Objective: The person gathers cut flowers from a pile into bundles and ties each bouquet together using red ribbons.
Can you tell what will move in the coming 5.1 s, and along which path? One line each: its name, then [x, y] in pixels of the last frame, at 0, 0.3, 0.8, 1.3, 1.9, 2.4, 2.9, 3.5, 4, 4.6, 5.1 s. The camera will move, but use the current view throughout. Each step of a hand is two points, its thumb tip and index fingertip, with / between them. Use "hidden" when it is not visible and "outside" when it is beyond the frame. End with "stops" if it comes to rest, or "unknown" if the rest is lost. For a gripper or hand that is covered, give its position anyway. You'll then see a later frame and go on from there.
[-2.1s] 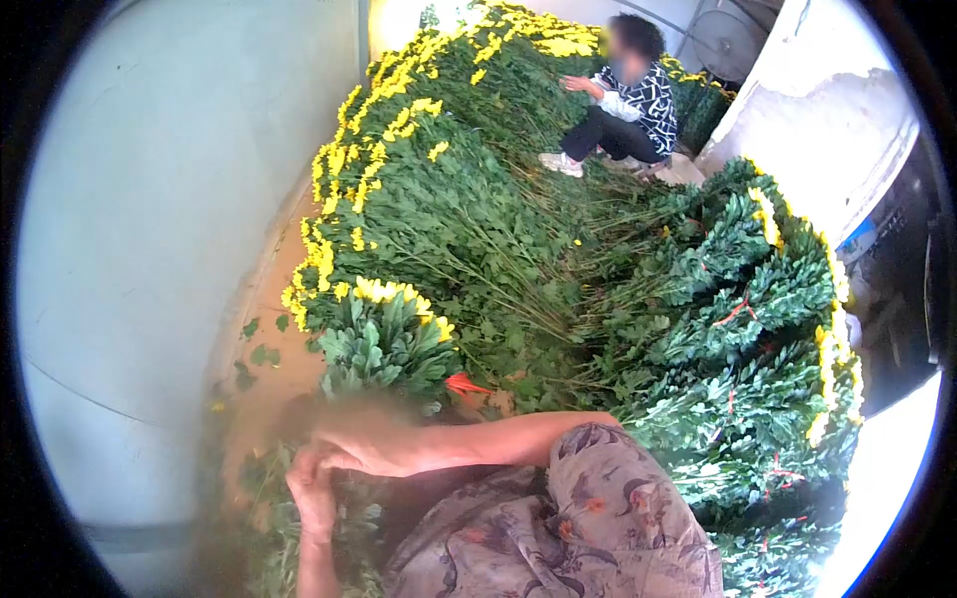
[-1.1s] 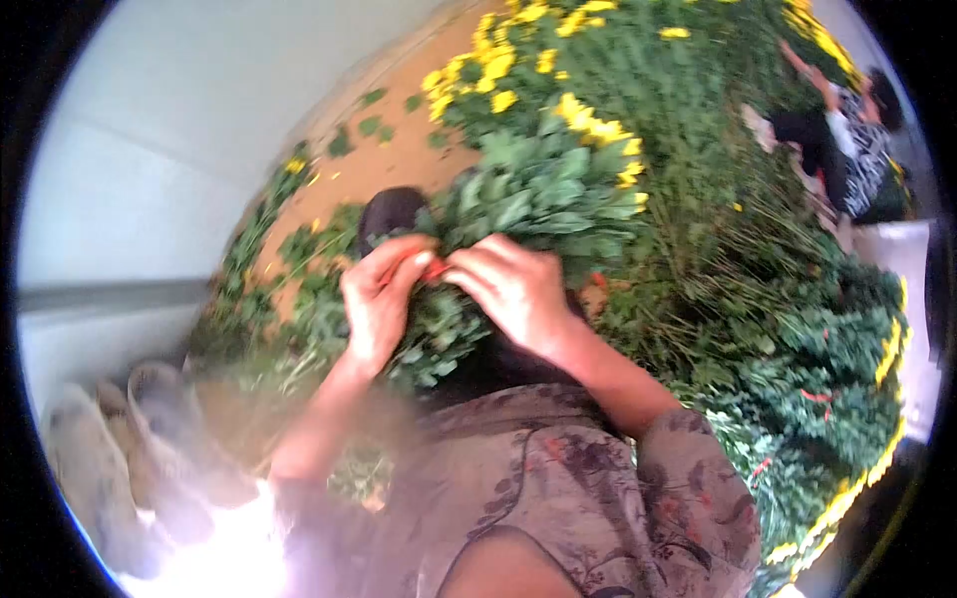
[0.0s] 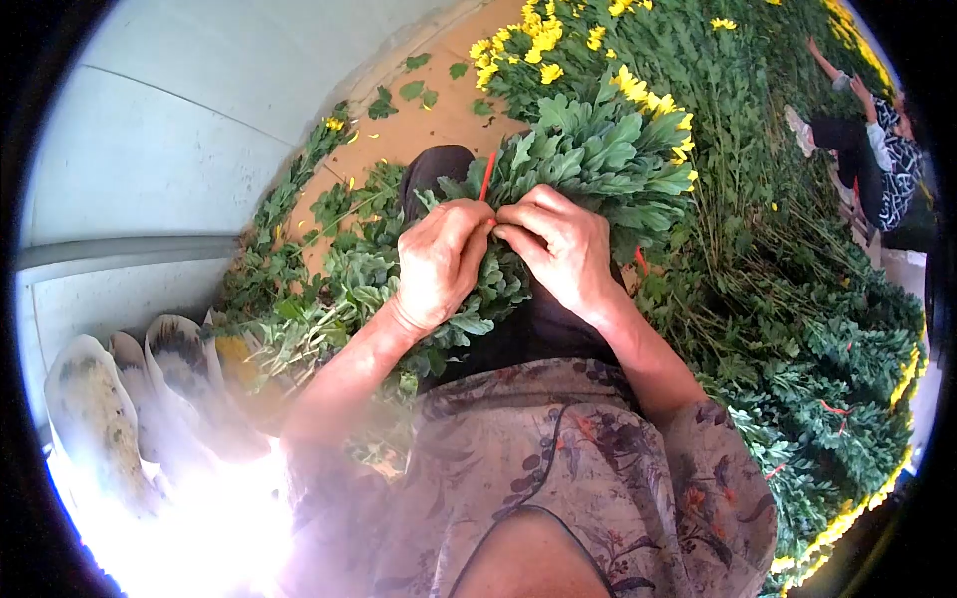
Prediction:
tied yellow chrysanthemum bouquet: [508, 224] [503, 225] [461, 252] [417, 300] [461, 273] [424, 354] [489, 237] [644, 204] [877, 275] [710, 571] [694, 542]
red ribbon: [490, 209] [490, 212] [495, 236] [496, 246] [564, 216] [526, 297] [609, 211] [664, 197] [886, 244] [717, 571] hidden
left hand: [484, 229]/[488, 219] [483, 238]/[490, 219] [459, 253]/[458, 236] [387, 377]/[330, 318] [342, 394]/[327, 338] [347, 428]/[353, 352] [272, 322]/[275, 310] [210, 246]/[205, 214] [262, 115]/[257, 110] [494, 163]/[494, 157] [539, 199]/[539, 184]
right hand: [507, 231]/[510, 218] [511, 230]/[513, 222] [553, 222]/[558, 221] [552, 251]/[509, 241] [626, 208]/[592, 182] unknown

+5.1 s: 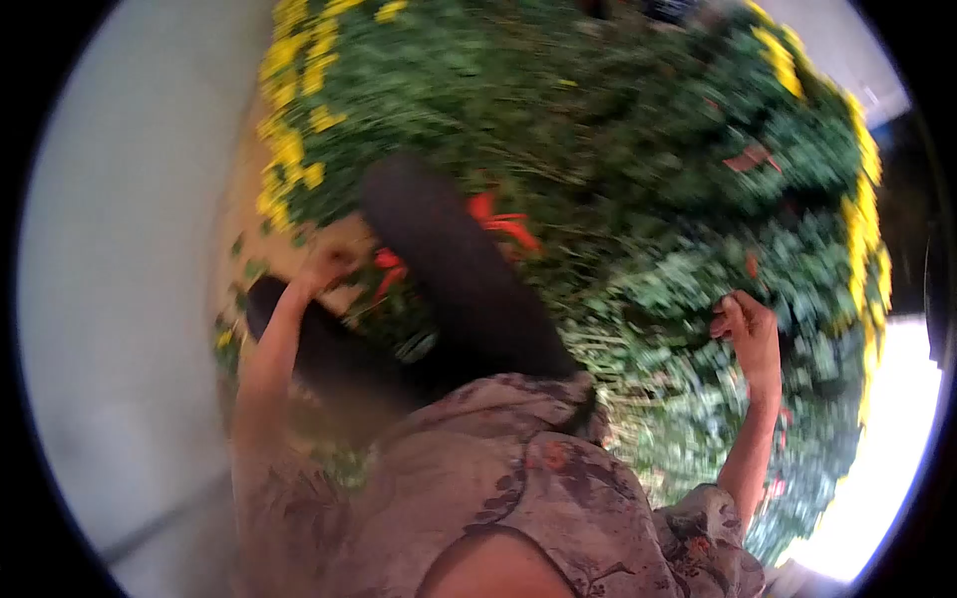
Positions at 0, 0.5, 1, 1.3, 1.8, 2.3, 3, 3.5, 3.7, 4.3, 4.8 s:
loose bunch of yellow chrysanthemums: hidden [353, 191] [353, 191] [353, 200] [360, 230] [341, 221] [338, 249] [339, 238] [316, 228] [269, 220] [272, 246]
left hand: [354, 268]/[351, 257] [315, 244]/[317, 236] [342, 208]/[351, 216] [336, 201]/[351, 204] [320, 226]/[334, 232] [320, 224]/[334, 221] [317, 240]/[325, 240] [316, 239]/[321, 234] [306, 232]/[311, 228] [263, 210]/[264, 211] [280, 231]/[278, 226]
right hand: [722, 301]/[717, 312] [408, 181]/[414, 171] [393, 174]/[376, 155] [376, 186]/[360, 169] [366, 205]/[370, 194] [346, 205]/[352, 210] [360, 198]/[347, 176] [375, 216]/[361, 206] [348, 214]/[343, 202] [323, 229]/[325, 202] [323, 236]/[329, 226]

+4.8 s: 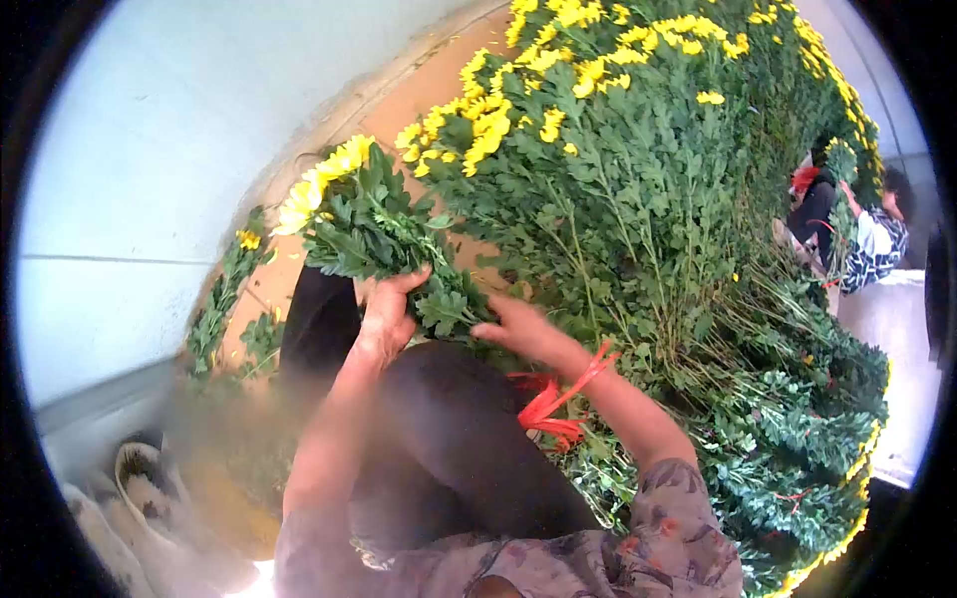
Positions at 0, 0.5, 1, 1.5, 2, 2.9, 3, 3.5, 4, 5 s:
loose bunch of yellow chrysanthemums: [392, 247] [390, 228] [382, 237] [400, 230] [370, 204] [376, 217] [375, 217] [363, 226] [369, 260] [363, 257]
left hand: [430, 275]/[427, 251] [433, 254]/[430, 234] [418, 286]/[413, 241] [427, 261]/[435, 250] [430, 266]/[428, 237] [420, 239]/[397, 222] [421, 238]/[401, 223] [404, 237]/[384, 227] [405, 265]/[397, 266] [402, 264]/[394, 270]
right hand: [477, 323]/[485, 300] [616, 200]/[650, 181] [518, 216]/[528, 201] [516, 188]/[516, 164] [421, 212]/[393, 177] [546, 207]/[552, 198] [534, 228]/[539, 217] [620, 205]/[625, 192] [562, 271]/[569, 254] [515, 313]/[521, 293]

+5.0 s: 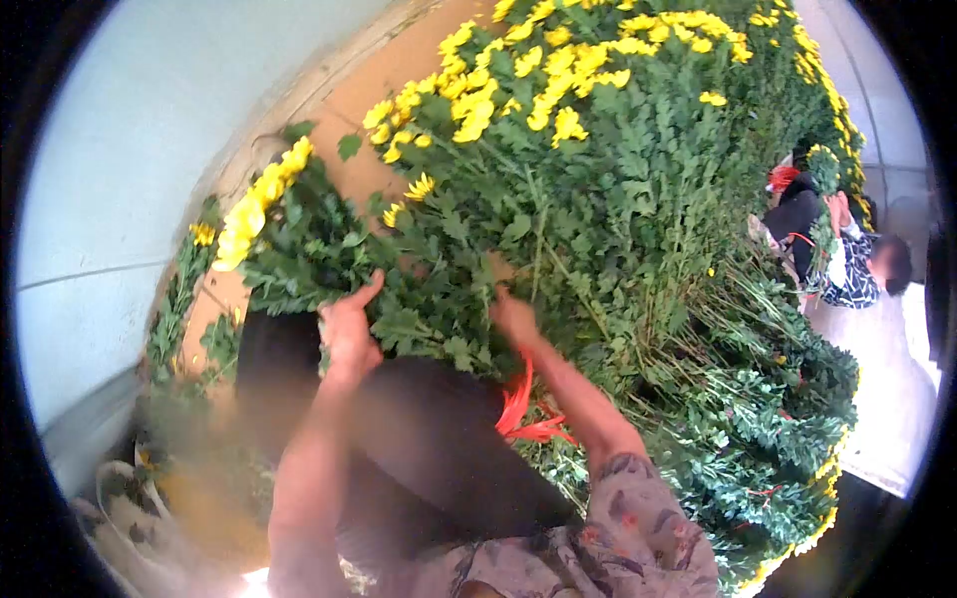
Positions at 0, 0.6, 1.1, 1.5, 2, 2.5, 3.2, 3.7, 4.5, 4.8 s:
loose bunch of yellow chrysanthemums: [329, 262] [351, 244] [347, 247] [333, 245] [339, 242] [305, 268] [312, 265] [319, 252] [345, 243] [362, 238]
left hand: [375, 273]/[364, 276] [400, 306]/[389, 264] [399, 270]/[393, 265] [389, 273]/[386, 271] [390, 276]/[393, 274] [361, 282]/[347, 268] [368, 279]/[360, 270] [375, 274]/[363, 260] [393, 289]/[381, 274] [404, 281]/[408, 262]
right hand: [491, 311]/[497, 288] [605, 186]/[625, 175] [629, 223]/[621, 216] [548, 248]/[569, 257] [536, 225]/[558, 247] [495, 275]/[501, 251] [456, 264]/[471, 246] [541, 235]/[534, 226] [509, 315]/[505, 309] [429, 294]/[426, 278]

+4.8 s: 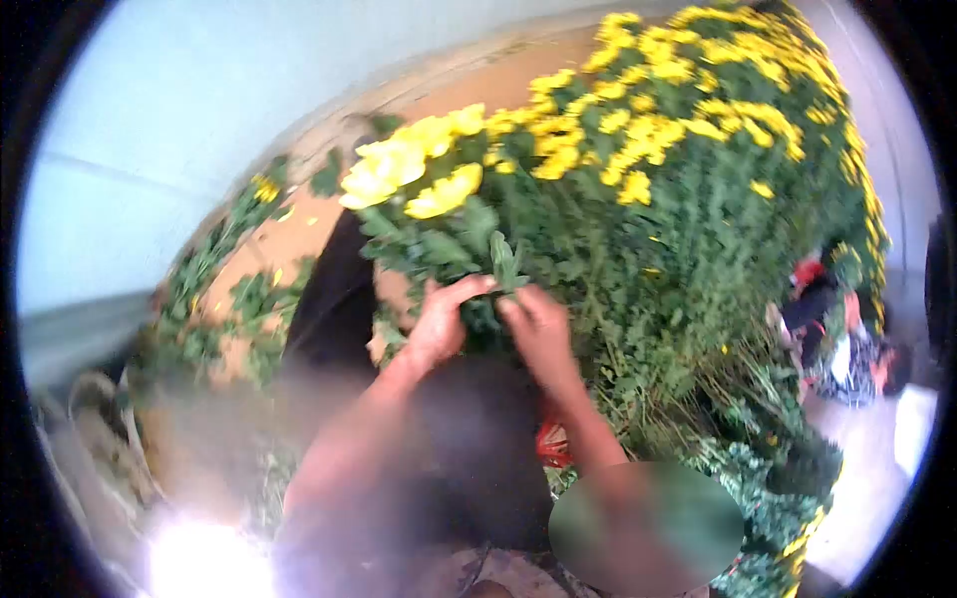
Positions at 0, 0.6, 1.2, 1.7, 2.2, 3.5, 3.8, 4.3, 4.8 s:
loose bunch of yellow chrysanthemums: [452, 239] [440, 249] [432, 260] [429, 250] [458, 249] [429, 264] [449, 261] [437, 258] [331, 284]
left hand: [482, 288]/[485, 272] [441, 276]/[448, 266] [447, 281]/[454, 270] [448, 265]/[462, 262] [479, 284]/[493, 278] [459, 288]/[465, 276] [479, 314]/[489, 292] [477, 317]/[489, 288] [322, 295]/[335, 273]
right hand: [502, 304]/[499, 291] [694, 235]/[726, 237] [638, 271]/[675, 252] [655, 254]/[671, 235] [536, 311]/[540, 287] [579, 286]/[585, 260] [587, 311]/[591, 267] [508, 325]/[498, 288] [506, 336]/[517, 308]

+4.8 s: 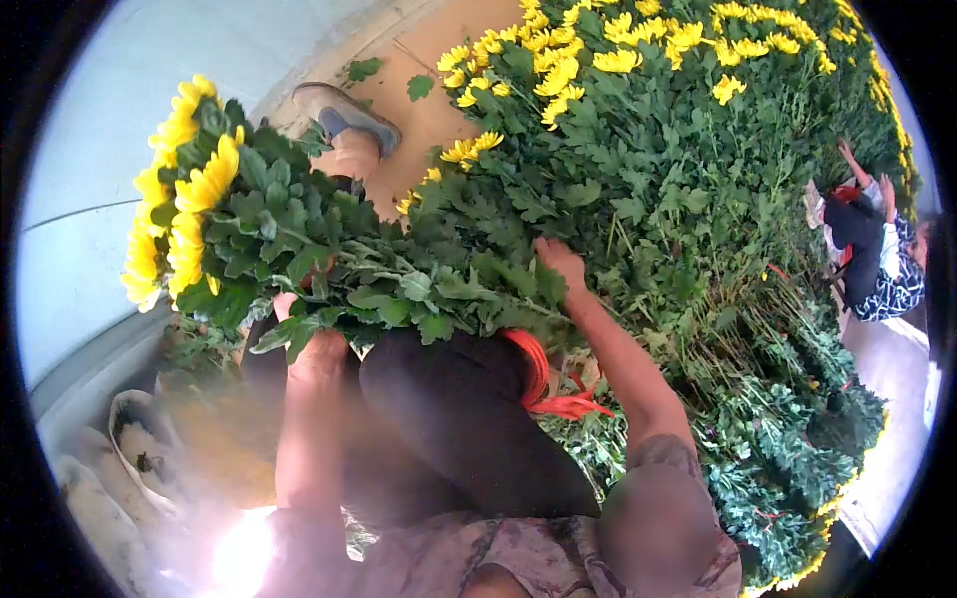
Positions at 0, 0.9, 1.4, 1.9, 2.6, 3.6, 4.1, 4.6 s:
loose bunch of yellow chrysanthemums: [307, 254] [319, 259] [325, 250] [343, 234] [342, 213] [303, 173] [315, 194] [330, 217]
left hand: [297, 269]/[311, 240] [299, 280]/[312, 265] [315, 274]/[326, 258] [344, 269]/[354, 250] [375, 234]/[390, 218] [334, 231]/[348, 184] [359, 251]/[358, 212] [323, 245]/[353, 231]
right hand: [528, 273]/[537, 242] [511, 273]/[514, 242] [541, 267]/[541, 235] [562, 253]/[566, 228] [617, 238]/[618, 198] [453, 308]/[429, 243] [435, 312]/[396, 261] [520, 235]/[534, 223]

